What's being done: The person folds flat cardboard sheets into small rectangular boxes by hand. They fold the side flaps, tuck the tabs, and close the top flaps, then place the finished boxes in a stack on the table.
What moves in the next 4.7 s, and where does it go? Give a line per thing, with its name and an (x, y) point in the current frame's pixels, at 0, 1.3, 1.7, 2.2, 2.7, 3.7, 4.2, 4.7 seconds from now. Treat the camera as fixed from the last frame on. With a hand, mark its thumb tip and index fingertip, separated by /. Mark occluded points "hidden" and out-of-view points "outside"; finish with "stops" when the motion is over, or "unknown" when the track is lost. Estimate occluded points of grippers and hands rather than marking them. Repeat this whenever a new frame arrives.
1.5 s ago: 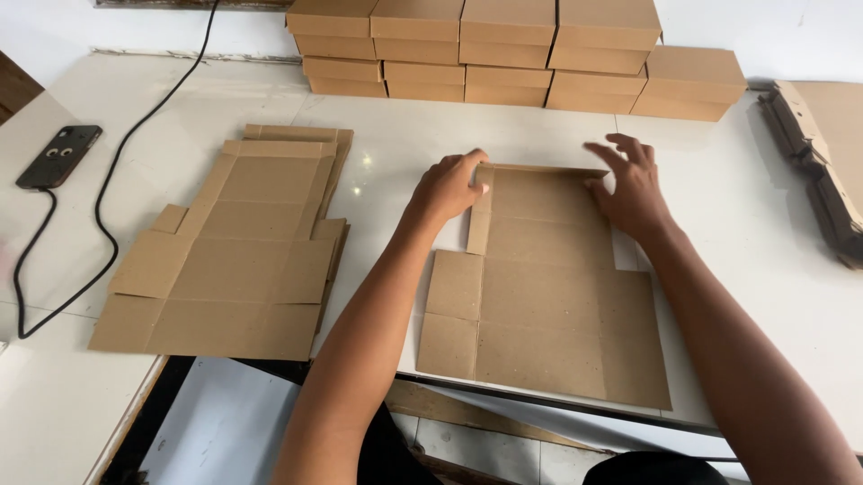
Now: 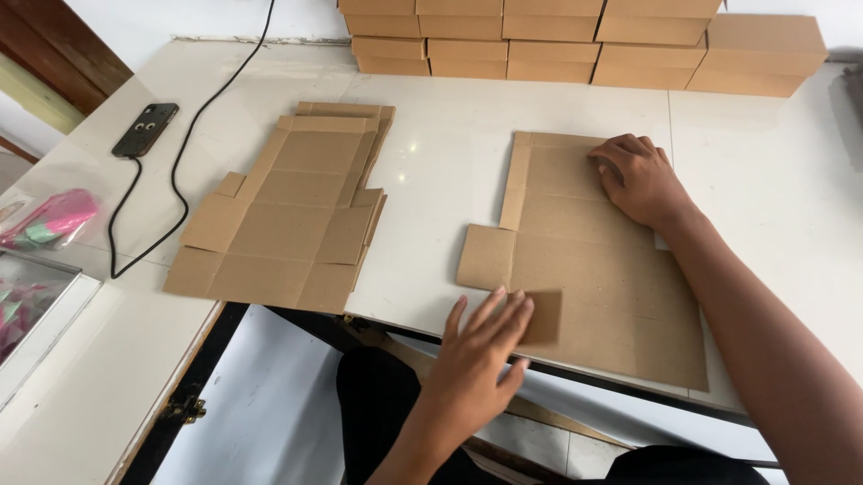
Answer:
brown cardboard box blank: (583, 256) (567, 257) (567, 258) (567, 257) (565, 257) (568, 256) (568, 253) (577, 256)
left hand: (529, 360)/(530, 299) (507, 357)/(511, 354) (508, 357)/(509, 356) (508, 355)/(508, 357) (483, 322)/(447, 261) (540, 331)/(528, 297) (541, 335)/(535, 298) (522, 291)/(515, 275)
right hand: (607, 172)/(590, 154) (497, 407)/(512, 309) (518, 402)/(516, 309) (527, 397)/(526, 299) (532, 383)/(530, 294) (519, 306)/(502, 251) (534, 309)/(510, 259) (535, 272)/(528, 257)

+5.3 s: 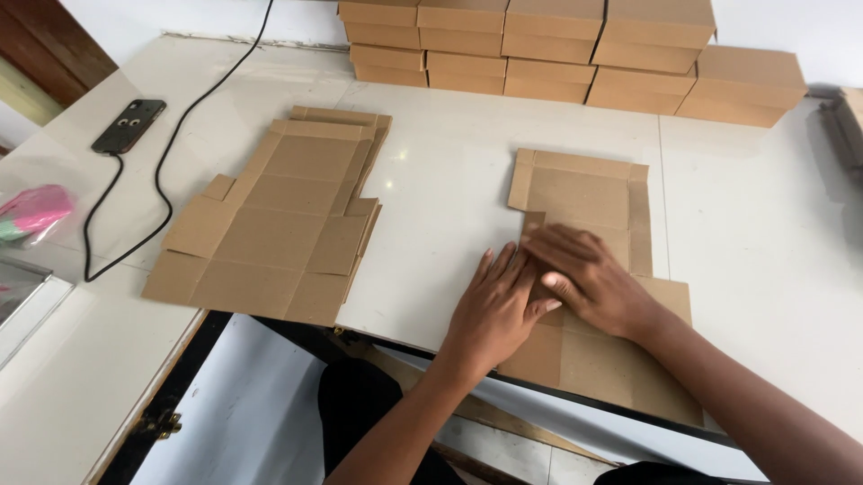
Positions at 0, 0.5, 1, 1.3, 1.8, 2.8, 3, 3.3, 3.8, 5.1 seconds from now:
left hand: (559, 298)/(539, 256) (556, 303)/(537, 260) (524, 218)/(503, 199) (540, 202)/(519, 185) (532, 225)/(533, 217) (547, 176)/(534, 185) (520, 169)/(517, 150) (522, 168)/(523, 155) (526, 170)/(530, 154) (549, 183)/(546, 159)
right hand: (538, 274)/(522, 240) (532, 265)/(520, 242) (538, 230)/(532, 210) (539, 228)/(535, 208) (545, 217)/(531, 198) (540, 190)/(548, 168) (542, 191)/(558, 155) (544, 195)/(554, 154) (543, 197)/(543, 155) (543, 197)/(541, 171)

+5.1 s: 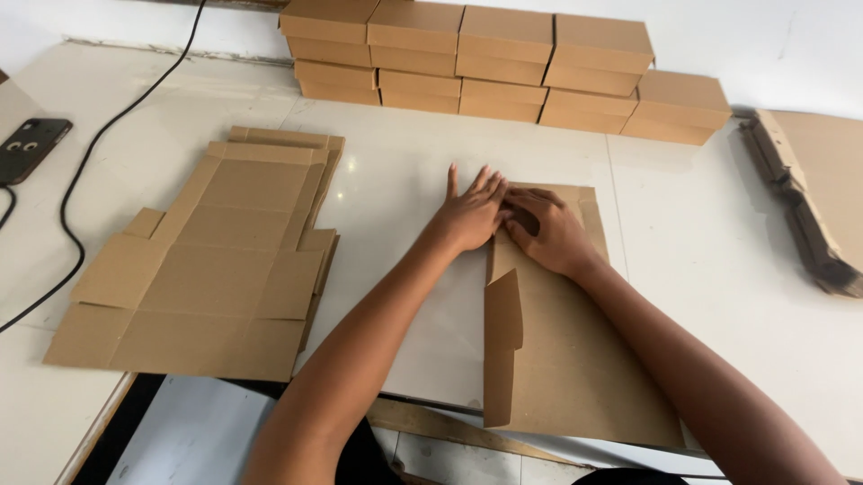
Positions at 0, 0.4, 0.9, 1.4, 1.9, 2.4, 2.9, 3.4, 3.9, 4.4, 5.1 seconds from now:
left hand: (510, 208)/(505, 183) (507, 196)/(506, 178) (538, 207)/(525, 190) (566, 208)/(564, 176) (574, 212)/(572, 190) (569, 210)/(570, 187) (570, 211)/(569, 189) (577, 215)/(579, 192) (579, 222)/(578, 194) (580, 222)/(578, 191) (586, 233)/(593, 206)
right hand: (506, 223)/(502, 196) (591, 208)/(610, 190) (580, 212)/(600, 185) (567, 197)/(579, 173) (587, 205)/(575, 179) (581, 206)/(576, 183) (607, 212)/(597, 190) (580, 211)/(580, 190) (586, 259)/(579, 231) (608, 268)/(641, 203) (589, 278)/(584, 254)

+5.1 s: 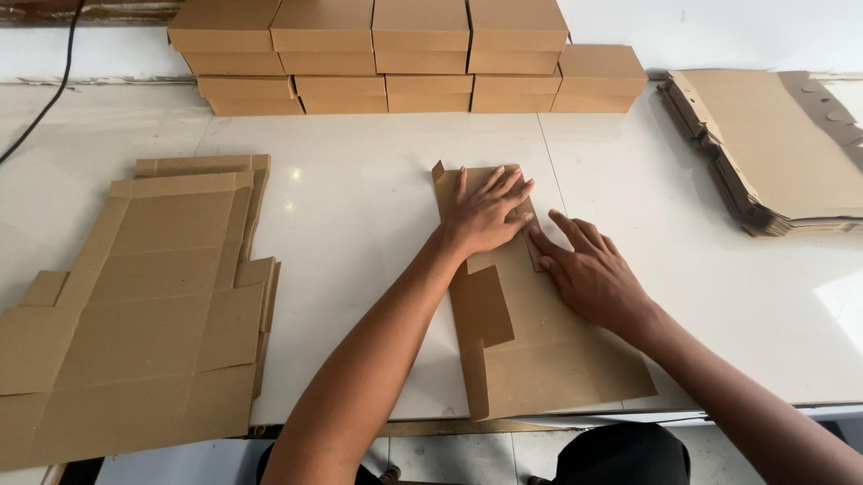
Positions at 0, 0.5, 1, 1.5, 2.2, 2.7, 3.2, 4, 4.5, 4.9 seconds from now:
brown cardboard box blank: (518, 283) (520, 283) (505, 282) (501, 284) (504, 286) (499, 286) (496, 288) (498, 287) (511, 305) (507, 309)
left hand: (532, 213)/(535, 185) (549, 224)/(545, 192) (546, 231)/(560, 203) (544, 266)/(560, 242) (555, 276)/(560, 244) (542, 293)/(561, 241) (539, 294)/(564, 243) (538, 294)/(562, 243) (450, 326)/(481, 266) (509, 451)/(515, 322)
right hand: (541, 259)/(533, 235) (569, 324)/(593, 270) (550, 320)/(532, 302) (540, 321)/(546, 277) (619, 420)/(646, 315) (620, 426)/(623, 355) (545, 427)/(539, 394) (574, 473)/(578, 409) (650, 402)/(654, 388) (563, 434)/(582, 393)

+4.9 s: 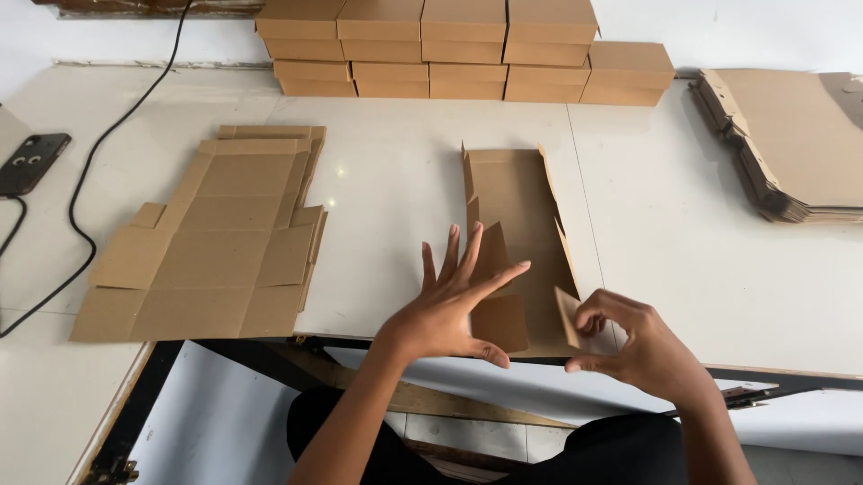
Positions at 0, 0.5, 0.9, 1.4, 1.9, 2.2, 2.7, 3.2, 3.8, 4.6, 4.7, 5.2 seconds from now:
brown cardboard box blank: (519, 251) (518, 226) (523, 206) (524, 188) (531, 168) (528, 167) (511, 183) (519, 173) (506, 183) (529, 195) (529, 197) (533, 191)
left hand: (511, 370)/(526, 263) (509, 328)/(508, 238) (478, 231)/(481, 202) (481, 214)/(462, 167) (495, 171)/(452, 134) (498, 158)/(478, 131) (497, 156)/(475, 130) (491, 166)/(485, 136) (486, 160)/(467, 134) (497, 134)/(491, 109) (506, 141)/(477, 125) (485, 141)/(494, 104)
right hand: (564, 371)/(584, 337) (547, 300)/(551, 242) (580, 231)/(582, 209) (568, 201)/(541, 167) (574, 199)/(569, 137) (577, 174)/(574, 144) (535, 183)/(529, 156) (548, 170)/(563, 170) (561, 192)/(542, 161) (574, 198)/(560, 173) (572, 195)/(560, 174) (591, 156)/(612, 122)

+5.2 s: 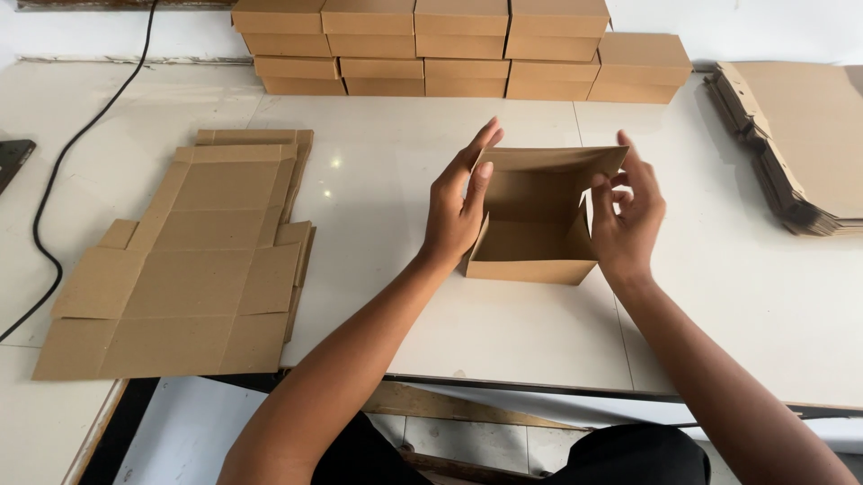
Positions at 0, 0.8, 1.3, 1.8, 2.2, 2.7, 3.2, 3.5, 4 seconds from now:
left hand: (484, 163)/(494, 121) (496, 174)/(501, 126) (487, 174)/(514, 141) (488, 172)/(510, 140) (490, 174)/(516, 140) (476, 151)/(483, 120) (491, 180)/(511, 144) (485, 194)/(523, 150) (482, 200)/(471, 138)
right hand: (601, 175)/(625, 138) (606, 171)/(620, 144) (595, 170)/(609, 157) (597, 246)/(588, 239) (603, 238)/(593, 203) (597, 222)/(612, 245) (599, 208)/(620, 174) (609, 193)/(600, 196) (615, 214)/(619, 237)

